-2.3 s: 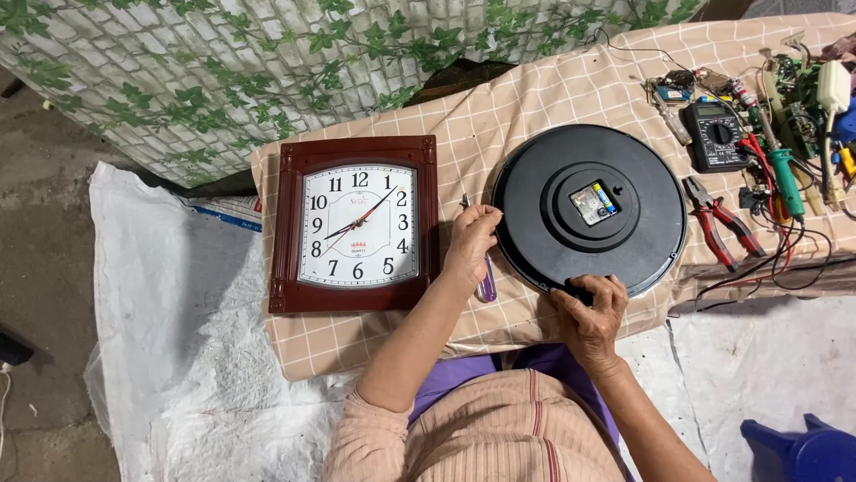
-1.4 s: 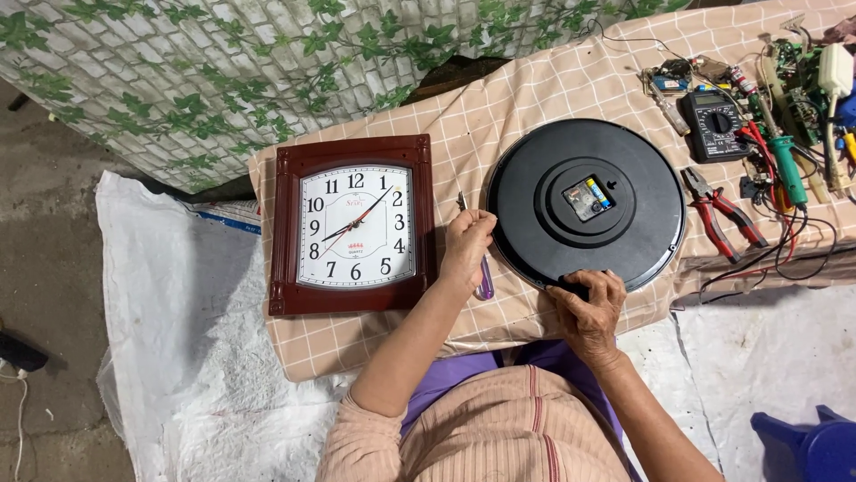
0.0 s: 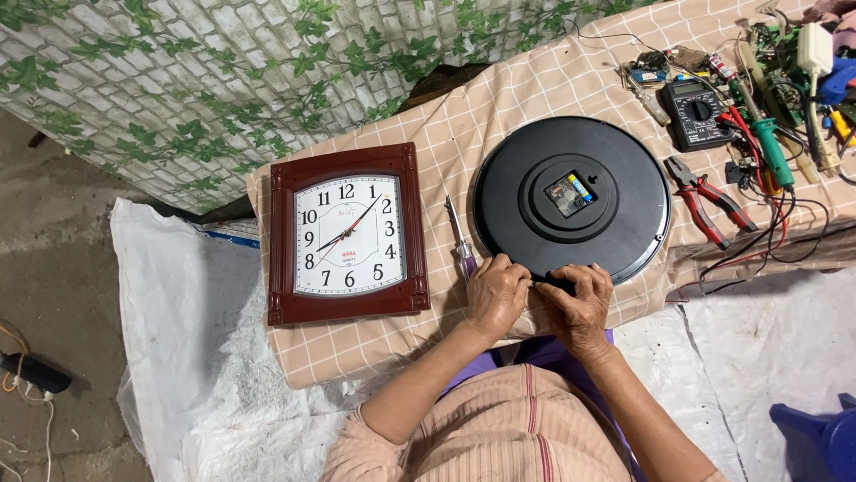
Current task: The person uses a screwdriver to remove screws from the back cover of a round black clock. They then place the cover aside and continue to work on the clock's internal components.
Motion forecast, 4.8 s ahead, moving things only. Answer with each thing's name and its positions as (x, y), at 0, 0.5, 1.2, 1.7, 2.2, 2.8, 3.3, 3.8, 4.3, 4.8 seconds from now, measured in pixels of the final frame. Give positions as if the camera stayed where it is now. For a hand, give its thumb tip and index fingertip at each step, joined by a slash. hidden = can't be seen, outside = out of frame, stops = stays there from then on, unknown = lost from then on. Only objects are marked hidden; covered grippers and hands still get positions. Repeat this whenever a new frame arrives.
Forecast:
purple-handled screwdriver: (464, 249) (464, 249) (464, 249) (452, 254) (442, 259) (604, 216) (662, 236) (676, 227) (639, 225) (566, 225)
left hand: (530, 283)/(526, 282) (525, 292)/(526, 287) (527, 282)/(525, 284) (482, 298)/(475, 276) (471, 289)/(451, 271) (474, 231)/(464, 216) (529, 223)/(522, 199) (575, 220)/(581, 200) (487, 211)/(482, 208) (495, 209)/(491, 202)
right hand: (542, 291)/(540, 289) (543, 291)/(541, 289) (543, 296)/(543, 289) (516, 288)/(508, 285) (471, 280)/(447, 259) (613, 220)/(623, 197) (677, 236)/(683, 229) (681, 235)/(686, 227) (654, 234)/(671, 223) (587, 234)/(605, 220)

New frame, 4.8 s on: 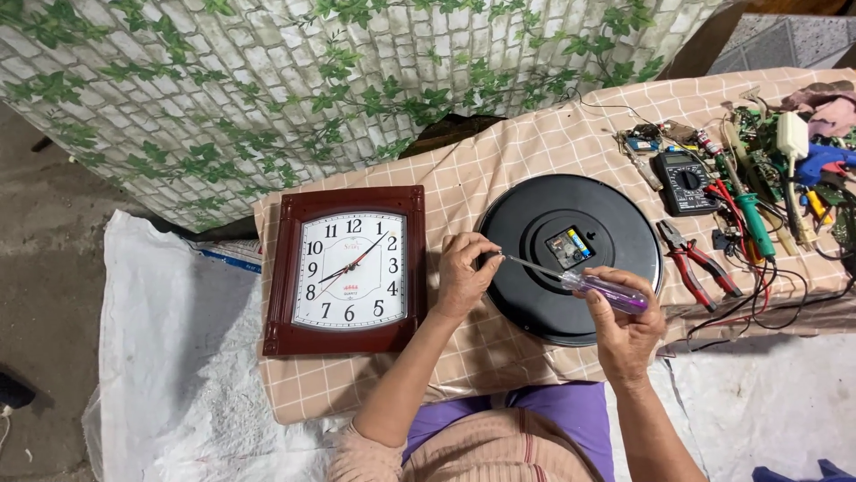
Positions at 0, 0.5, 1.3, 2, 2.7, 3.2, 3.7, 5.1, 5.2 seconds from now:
purple-handled screwdriver: (582, 284) (578, 285) (567, 264) (551, 239) (554, 238) (556, 239) (585, 263) (592, 277) (592, 278)
left hand: (501, 255)/(498, 249) (500, 257)/(502, 252) (490, 244)/(490, 235) (486, 223)/(486, 217) (492, 222)/(491, 213) stops
right hand: (591, 289)/(608, 277) (586, 293)/(603, 279) (574, 270)/(589, 259) (558, 240)/(572, 231) (561, 238)/(576, 230) (567, 241)/(580, 234) (595, 266)/(610, 260) (605, 281)/(620, 275) (604, 281)/(620, 275)

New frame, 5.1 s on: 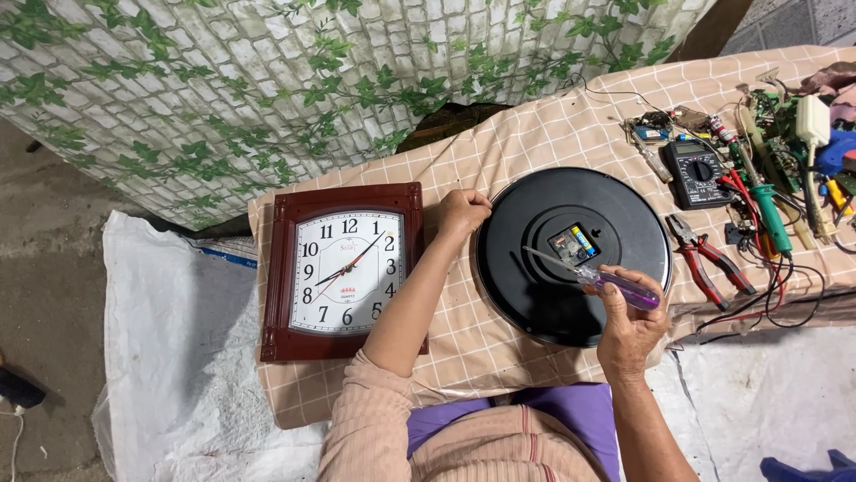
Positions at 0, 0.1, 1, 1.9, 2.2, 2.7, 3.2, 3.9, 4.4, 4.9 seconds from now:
purple-handled screwdriver: (595, 277) (595, 278) (618, 309) (531, 225) (515, 209) (505, 209) (497, 205) (493, 189) (485, 191) (482, 195)
left hand: (490, 213)/(491, 205) (490, 213)/(491, 206) (482, 212)/(491, 213) (487, 221)/(488, 212) (494, 222)/(493, 212) (491, 222)/(492, 211) (489, 219)/(489, 205) (494, 206)/(501, 187) (501, 203)/(494, 173) (505, 203)/(503, 181)
right hand: (609, 282)/(625, 276) (607, 282)/(624, 275) (632, 316)/(644, 309) (531, 229)/(542, 211) (513, 216)/(519, 195) (507, 213)/(510, 197) (497, 213)/(501, 198) (490, 197)/(508, 186) (480, 188)/(495, 174) (494, 192)/(489, 173)

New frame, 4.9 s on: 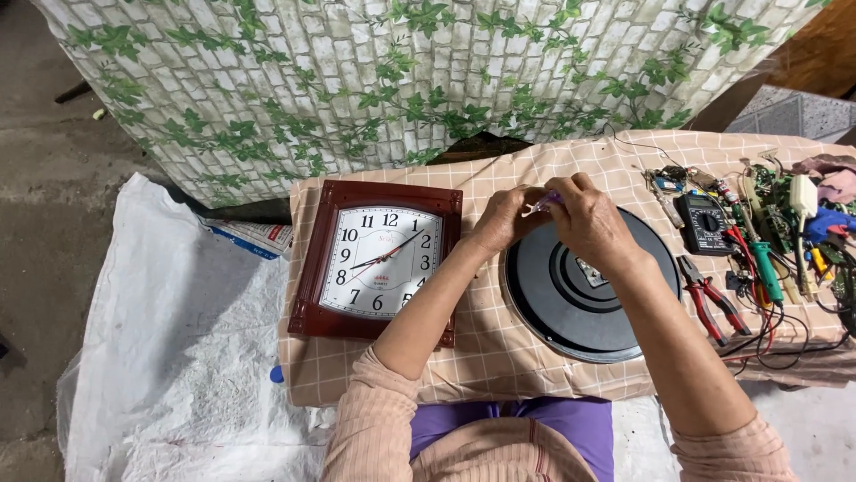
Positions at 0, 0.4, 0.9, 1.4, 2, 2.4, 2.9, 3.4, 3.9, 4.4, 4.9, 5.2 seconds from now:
right hand: (549, 205)/(548, 188) (541, 201)/(566, 194) (542, 198)/(564, 192) (543, 200)/(556, 191) (546, 200)/(549, 188) (543, 207)/(554, 180) (545, 197)/(563, 191) (542, 200)/(549, 186) (548, 206)/(557, 190) (547, 201)/(567, 188) (545, 205)/(550, 188) (543, 205)/(554, 192)

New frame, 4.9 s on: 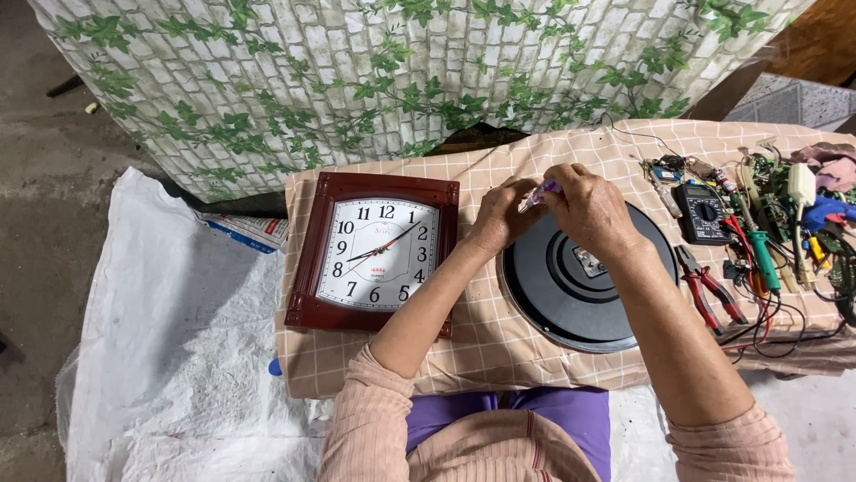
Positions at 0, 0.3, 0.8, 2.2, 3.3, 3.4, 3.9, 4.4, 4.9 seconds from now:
purple-handled screwdriver: (534, 197) (533, 197) (536, 197) (651, 247) (622, 356) (619, 355) (621, 354) (629, 355) (632, 355)
left hand: (548, 209)/(550, 192) (546, 208)/(548, 192) (545, 209)/(549, 193) (550, 218)/(550, 193) (531, 320)/(510, 293) (529, 317)/(507, 291) (520, 291)/(516, 292) (520, 295)/(519, 296) (533, 295)/(506, 286)
right hand: (543, 195)/(548, 178) (540, 195)/(551, 182) (542, 194)/(560, 185) (671, 265)/(688, 244) (644, 386)/(655, 362) (641, 384)/(653, 360) (641, 382)/(655, 358) (655, 384)/(672, 359) (660, 387)/(679, 363)

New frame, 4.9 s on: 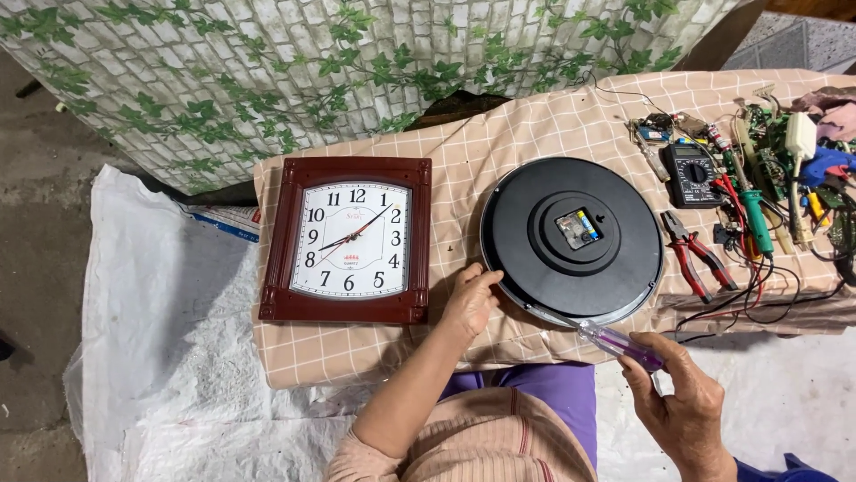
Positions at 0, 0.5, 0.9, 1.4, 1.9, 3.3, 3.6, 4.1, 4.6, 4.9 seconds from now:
purple-handled screwdriver: (597, 333) (584, 335) (583, 331) (592, 328) (615, 336) (601, 335) (593, 336) (582, 342) (583, 346) hidden
left hand: (503, 274)/(480, 265) (507, 291)/(479, 261) (506, 296)/(488, 260) (518, 307)/(505, 268) (524, 303)/(506, 270) (511, 295)/(499, 267) (512, 291)/(488, 272) (520, 288)/(487, 266) (517, 294)/(508, 274) (516, 293)/(506, 279)
right hand: (623, 365)/(643, 340) (610, 364)/(627, 337) (607, 358)/(623, 333) (620, 353)/(634, 333) (648, 359)/(662, 341) (538, 314)/(528, 309) (530, 314)/(527, 311) (532, 314)/(528, 309) (530, 313)/(525, 311) (528, 315)/(519, 298)

